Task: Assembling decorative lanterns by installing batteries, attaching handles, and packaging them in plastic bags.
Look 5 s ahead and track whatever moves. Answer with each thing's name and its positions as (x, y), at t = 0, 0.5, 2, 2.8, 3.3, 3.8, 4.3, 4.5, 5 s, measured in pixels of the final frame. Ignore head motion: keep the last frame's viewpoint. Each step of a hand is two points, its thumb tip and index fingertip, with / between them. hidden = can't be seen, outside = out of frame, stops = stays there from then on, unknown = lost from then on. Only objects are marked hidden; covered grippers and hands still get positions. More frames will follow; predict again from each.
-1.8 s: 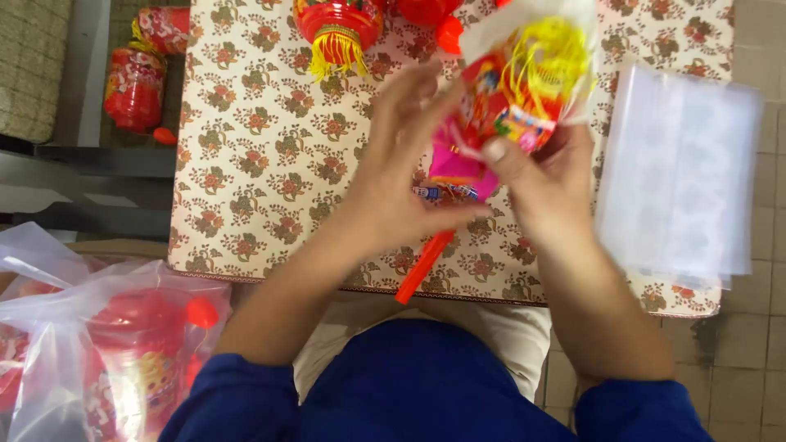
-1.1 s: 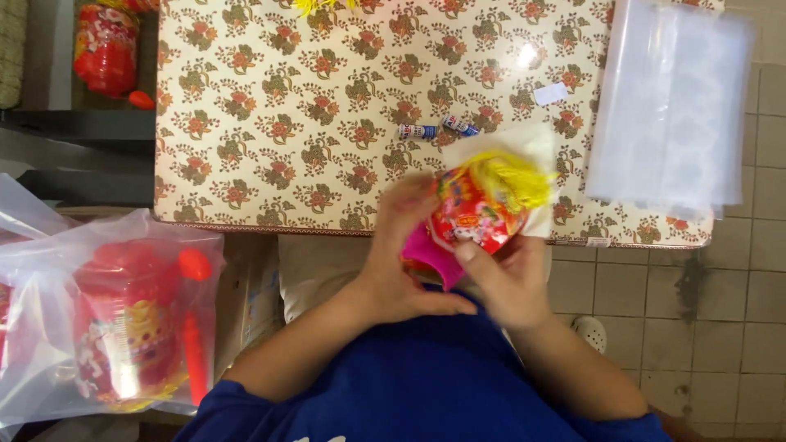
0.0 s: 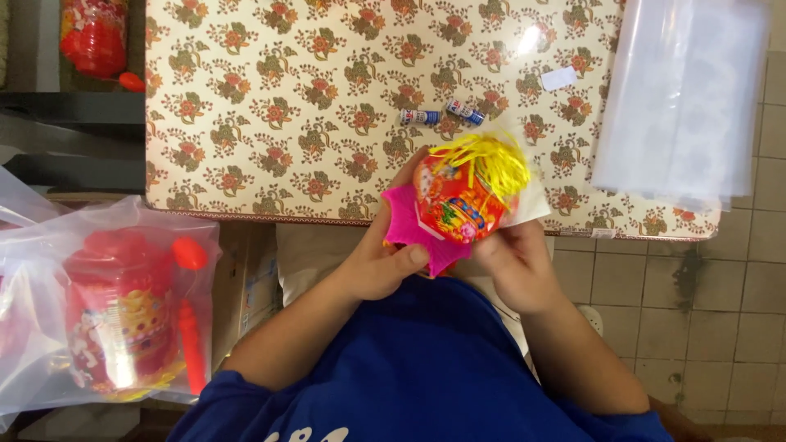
red lantern with pink top and yellow tassel: (462, 199) (458, 176) (438, 214) (426, 213) (422, 214) (423, 242) (425, 243) (425, 239) (425, 229)
white wiping cloth: (526, 196) (484, 237) (474, 260) (476, 254) (443, 278) (472, 255) (476, 255) (469, 249) (512, 176)
left hand: (436, 249)/(428, 154) (442, 249)/(398, 149) (452, 261)/(440, 132) (423, 240)/(413, 123) (417, 256)/(404, 129) (407, 285)/(427, 159) (411, 293)/(428, 168) (408, 285)/(423, 158) (403, 263)/(417, 157)
right hand: (481, 237)/(476, 188) (467, 237)/(457, 218) (467, 265)/(460, 250) (470, 261)/(469, 242) (451, 290)/(435, 262) (474, 242)/(471, 213) (474, 247)/(477, 231) (475, 238)/(473, 225) (534, 138)/(527, 134)

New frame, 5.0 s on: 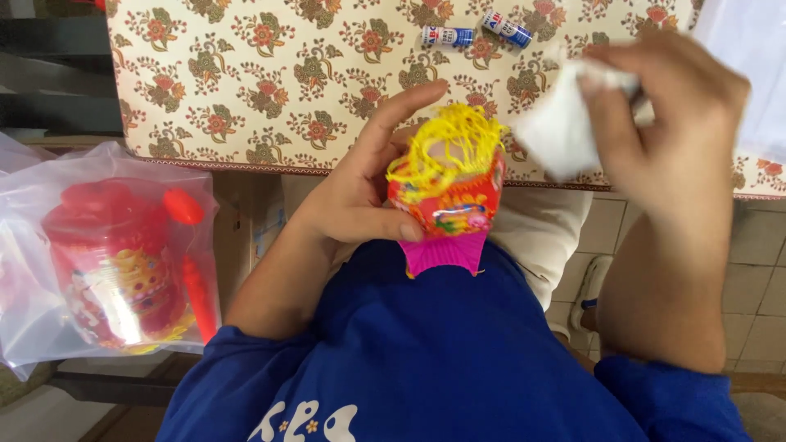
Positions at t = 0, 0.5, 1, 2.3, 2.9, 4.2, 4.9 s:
red lantern with pink top and yellow tassel: (447, 190) (455, 186) (458, 199) (413, 126) (424, 123) (438, 151) (420, 152)
white wiping cloth: (565, 120) (562, 75) (562, 75) (562, 75) (629, 47) (490, 109) (470, 118)
left hand: (418, 234)/(439, 94) (433, 227)/(423, 101) (443, 259)/(430, 167) (395, 168)/(340, 17) (401, 156)/(371, 14) (418, 181)/(382, 37) (411, 200)/(398, 75)
right hand: (601, 65)/(590, 60) (456, 274)/(482, 143) (472, 264)/(498, 181) (621, 64)/(636, 27) (604, 78)/(640, 49) (462, 218)/(482, 82) (471, 206)/(436, 170)

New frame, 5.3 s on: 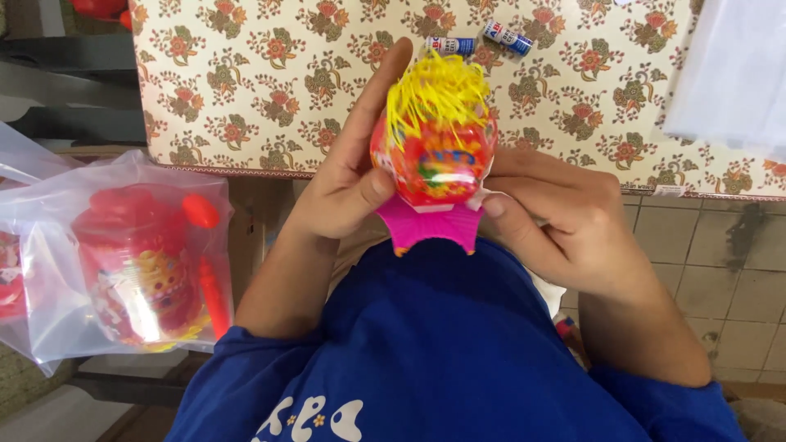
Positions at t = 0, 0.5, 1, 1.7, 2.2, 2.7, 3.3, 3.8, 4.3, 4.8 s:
red lantern with pink top and yellow tassel: (434, 150) (423, 158) (433, 140) (438, 117) (330, 59) (307, 24) (255, 30) (267, 74) (304, 80) (304, 80)
red stick lantern handle: hidden hidden hidden hidden (400, 196) (353, 191) (466, 144) (391, 99) (430, 102) (430, 102)
white wiping cloth: (484, 194) (478, 191) (500, 199) (461, 213) (628, 5) outside stops
left hand: (391, 179)/(397, 62) (354, 154)/(372, 98) (391, 169)/(384, 73) (454, 169)/(387, 28) (336, 96)/(244, 1) outside (245, 44)/outside (293, 108)/(205, 66) (238, 107)/(252, 134) (471, 203)/(478, 190)
right hand: (493, 197)/(475, 196) (491, 172)/(469, 186) (484, 212)/(477, 188) (458, 226)/(454, 196) (651, 10)/outside (364, 223)/(364, 142) (464, 136)/(462, 132) (407, 87)/(417, 65) (445, 113)/(461, 65) (699, 57)/(730, 25)

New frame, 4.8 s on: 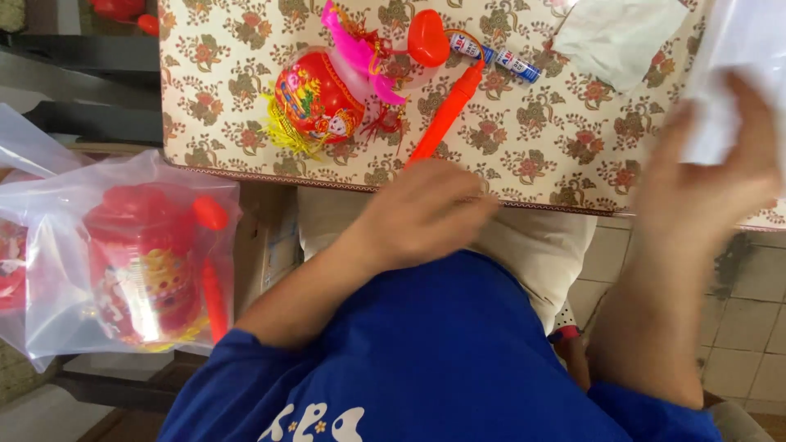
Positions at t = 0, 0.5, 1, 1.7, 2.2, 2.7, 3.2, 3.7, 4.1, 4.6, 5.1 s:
clear plastic bag: (743, 61) (743, 61) (743, 61) (760, 78) (719, 56) (618, 51) (433, 74) (436, 88) (401, 101) (343, 181) (438, 363)
left hand: (483, 218)/(491, 206) (693, 145)/(713, 109) (655, 191)/(701, 129) (651, 94)/(653, 95) (618, 41)/(580, 87) (501, 44)/(537, 41) (290, 31)/(295, 45) (317, 43)/(303, 80) (219, 40)/(235, 44) (180, 176)/(165, 157) (228, 361)/(258, 384)
right hand: (699, 96)/(727, 70) (697, 100)/(772, 75) (733, 124)/outside outside (670, 117)/(754, 46) (717, 111)/(760, 52) (674, 119)/(703, 90) (600, 113)/(641, 69) (558, 138)/(603, 86) (518, 169)/(586, 86) (534, 243)/(537, 236)

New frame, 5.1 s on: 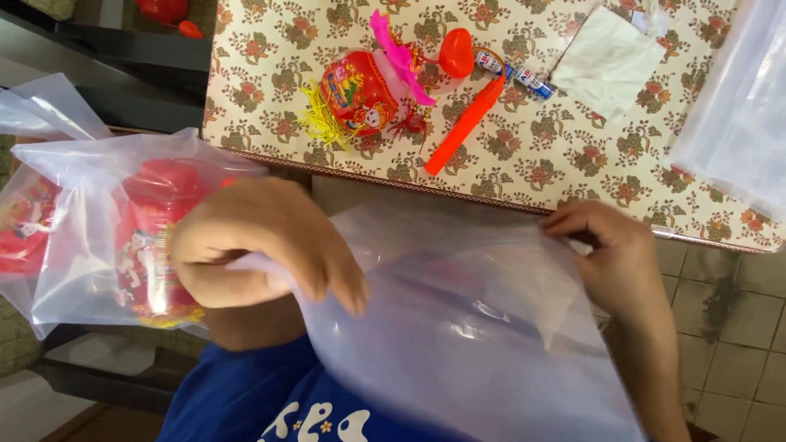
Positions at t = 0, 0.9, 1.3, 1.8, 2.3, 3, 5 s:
clear plastic bag: (461, 319) (524, 296) (456, 297) (390, 377) (311, 326) (351, 357) (367, 268)
left hand: (295, 268)/(316, 295) (450, 368)/(459, 298) (398, 282)/(404, 286) (232, 421)/(179, 402) (283, 377)/(281, 385) (398, 406)/(389, 418) (268, 242)/(300, 205)
right hand: (542, 239)/(545, 232) (490, 280)/(476, 305) (438, 310)/(456, 330) (368, 397)/(357, 390) (304, 366)/(341, 372) (381, 352)/(338, 328) unknown

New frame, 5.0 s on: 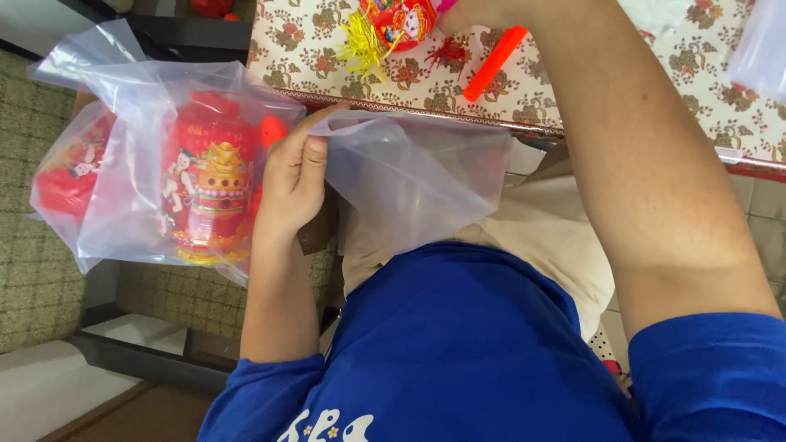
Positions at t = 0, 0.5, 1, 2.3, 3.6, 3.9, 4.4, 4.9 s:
red lantern with pink top and yellow tassel: hidden hidden (557, 48) (448, 101) (492, 110) (494, 101) (494, 110) (479, 132)
red stick lantern handle: (494, 64) hidden hidden (524, 80) (563, 82) (504, 136) (502, 159) (491, 183)
clear plastic bag: (411, 178) (397, 147) (424, 160) (445, 189) (461, 194) (469, 194) (471, 194) (463, 206)
left hand: (314, 139)/(344, 111) (312, 86)/(331, 94) (352, 77)/(353, 114) (448, 124)/(429, 34) (468, 140)/(458, 55) (493, 147)/(471, 48) (490, 152)/(460, 24) (498, 168)/(468, 34)

